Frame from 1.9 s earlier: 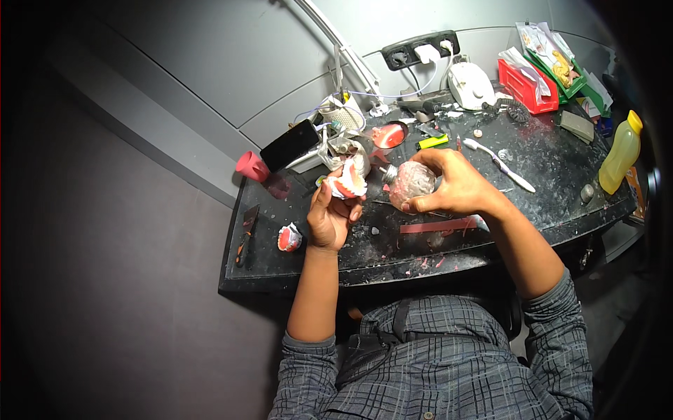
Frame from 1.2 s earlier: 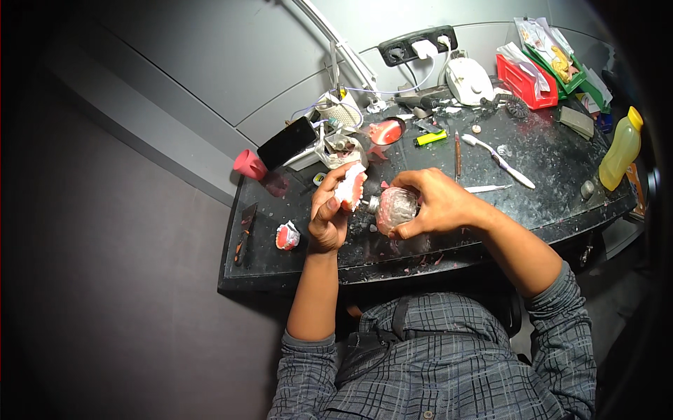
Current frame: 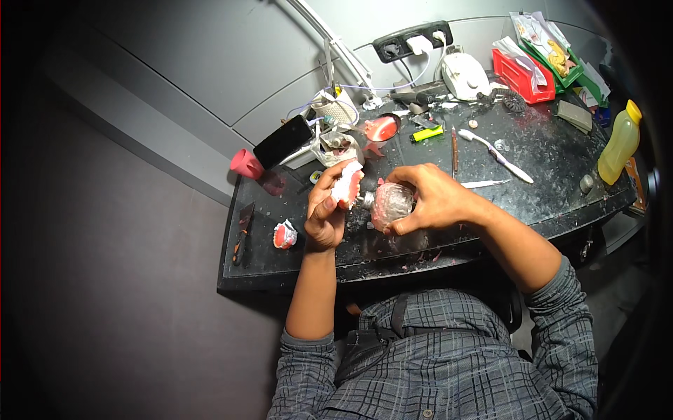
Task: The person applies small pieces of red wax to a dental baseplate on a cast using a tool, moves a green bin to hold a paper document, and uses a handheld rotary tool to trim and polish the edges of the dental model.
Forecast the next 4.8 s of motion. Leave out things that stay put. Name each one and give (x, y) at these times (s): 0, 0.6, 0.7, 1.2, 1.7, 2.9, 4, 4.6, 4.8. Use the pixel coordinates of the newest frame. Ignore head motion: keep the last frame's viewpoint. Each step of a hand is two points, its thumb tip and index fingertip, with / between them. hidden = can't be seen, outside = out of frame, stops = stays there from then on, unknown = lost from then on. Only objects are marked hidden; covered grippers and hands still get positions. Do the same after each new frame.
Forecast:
round wax-coated spirit lamp: (390, 205) (388, 207) (388, 207) (390, 204) (395, 196) (394, 200) (398, 191) (395, 199) (395, 198)
left hand: (330, 201)/(347, 160) (331, 201)/(349, 161) (329, 201)/(348, 161) (326, 200)/(346, 161) (318, 195)/(340, 160) (317, 192)/(339, 160) (312, 181)/(347, 166) stops
right hand: (400, 228)/(394, 187) (395, 230)/(393, 191) (395, 231)/(392, 192) (397, 227)/(394, 190) (399, 219)/(397, 182) (398, 221)/(397, 186) (403, 214)/(399, 177) (403, 219)/(398, 184) (403, 219)/(398, 184)

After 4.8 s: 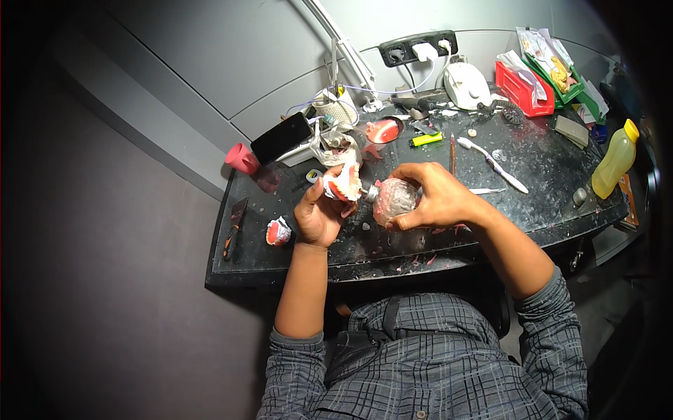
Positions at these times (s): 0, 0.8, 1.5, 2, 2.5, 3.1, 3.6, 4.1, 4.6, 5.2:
white dental cast with red wax denture: (344, 183) (343, 183) (352, 188) (354, 183) (333, 169) (334, 207) (325, 206) (324, 202) (333, 199) (328, 204)
round wax-coated spirit lamp: (394, 201) (394, 201) (395, 201) (397, 197) (397, 190) (404, 187) stops
left hand: (312, 179)/(347, 166) (312, 179)/(347, 167) (338, 191)/(355, 168) (339, 191)/(352, 165) (331, 177)/(325, 159) (352, 215)/(322, 195) (345, 213)/(312, 195) (343, 207)/(312, 190) (344, 212)/(311, 195) (344, 214)/(311, 195)
right hand: (400, 222)/(396, 186) (401, 223)/(397, 188) (399, 221)/(398, 185) (398, 219)/(397, 185) (402, 209)/(405, 171) (509, 97)/(526, 90) (570, 162)/(537, 124) unknown

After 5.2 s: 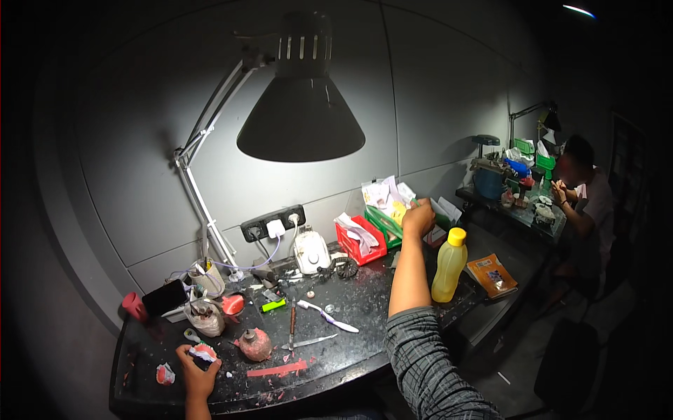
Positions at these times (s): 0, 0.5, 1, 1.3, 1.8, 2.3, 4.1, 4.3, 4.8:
green bin with crumpled papers and yellow casts: (391, 215) (409, 183) (413, 183) (410, 183) (398, 194) (388, 204) (357, 214) (363, 215) (356, 210)
right hand: (412, 204)/(416, 204) (435, 186)/(437, 190) (439, 187)/(441, 192) (436, 185)/(438, 190) (425, 194)/(428, 200) (409, 202)/(411, 206) (372, 208)/(382, 215) (385, 206)/(389, 218) (378, 205)/(383, 203)

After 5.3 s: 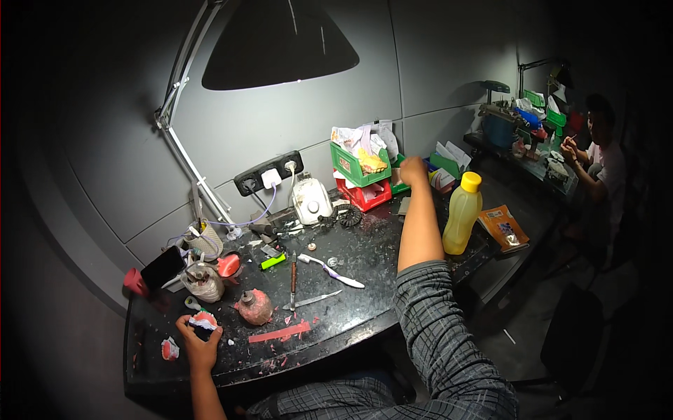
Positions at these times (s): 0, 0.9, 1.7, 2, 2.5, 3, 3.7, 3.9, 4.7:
green bin with clipped paper form: (400, 180) (404, 190) (404, 188) (405, 191) stops
solid pale pink plaster dental cast: hidden hidden hidden hidden (403, 186) (350, 251) (360, 264) stops
horseshoe-shaped plaster dental cast: hidden hidden hidden hidden hidden (408, 197) hidden hidden (341, 250)
right hand: (394, 163)/(402, 167) (401, 184)/(402, 177) (402, 193)/(403, 185) (402, 184)/(405, 178) (415, 173)/(415, 165) (346, 237)/(343, 238) (401, 202)/(403, 198) (402, 193)/(407, 187) (338, 232)/(337, 228)

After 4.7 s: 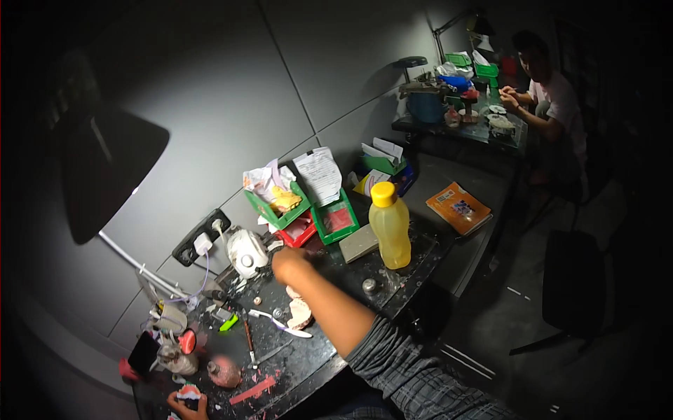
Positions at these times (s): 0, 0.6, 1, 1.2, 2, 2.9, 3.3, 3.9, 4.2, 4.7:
green bin with clipped paper form: (335, 217) (335, 217) (345, 216) (344, 216) (335, 219) (295, 226) (347, 197) (388, 279) (337, 205) (347, 200)
left hand: (202, 392)/(176, 386) (207, 398)/(180, 392) (210, 396)/(183, 390) (211, 396)/(184, 391) (208, 397)/(181, 392) (208, 399)/(182, 394) (203, 400)/(182, 396) (208, 399)/(186, 399) (211, 398)/(188, 397) (215, 399)/(190, 398)
right hand: (285, 273)/(284, 269) (290, 282)/(290, 281) (347, 248)/(344, 238) (348, 245)/(345, 240) (330, 202)/(331, 197) (329, 216)/(335, 221) (384, 178)/(382, 178) (430, 250)/(430, 247) (350, 180)/(352, 179) (350, 179)/(354, 178)

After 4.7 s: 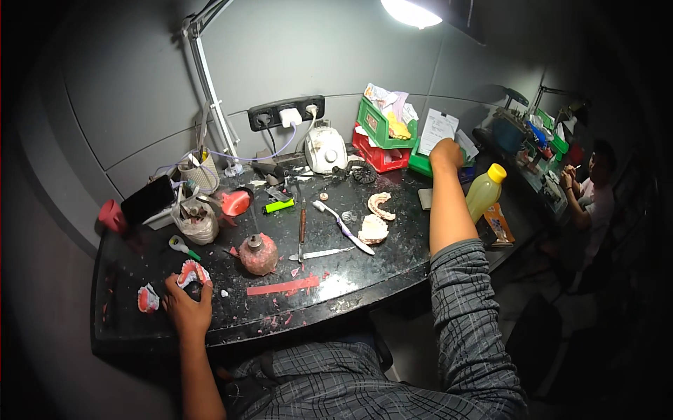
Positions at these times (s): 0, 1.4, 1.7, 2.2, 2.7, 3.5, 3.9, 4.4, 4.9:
horseshoe-shaped plaster dental cast: (377, 206) (378, 210) (352, 253) (297, 316) (298, 332) (296, 332) (291, 327) (283, 302) (283, 294)
left hand: (206, 285)/(175, 274) (188, 295)/(150, 277) (242, 323)/(203, 280) (292, 365)/(281, 301) (265, 370)/(287, 311) (287, 382)/(273, 315) (298, 380)/(269, 310) (274, 314)/(268, 293) (279, 308)/(273, 292)
right hand: (444, 146)/(444, 147) (401, 203)/(402, 197) (390, 246)/(392, 234) (330, 319)/(336, 300) (326, 345)/(335, 321) (326, 341)/(332, 318) (320, 331)/(325, 313) (300, 307)/(299, 291) (293, 293)/(290, 283)

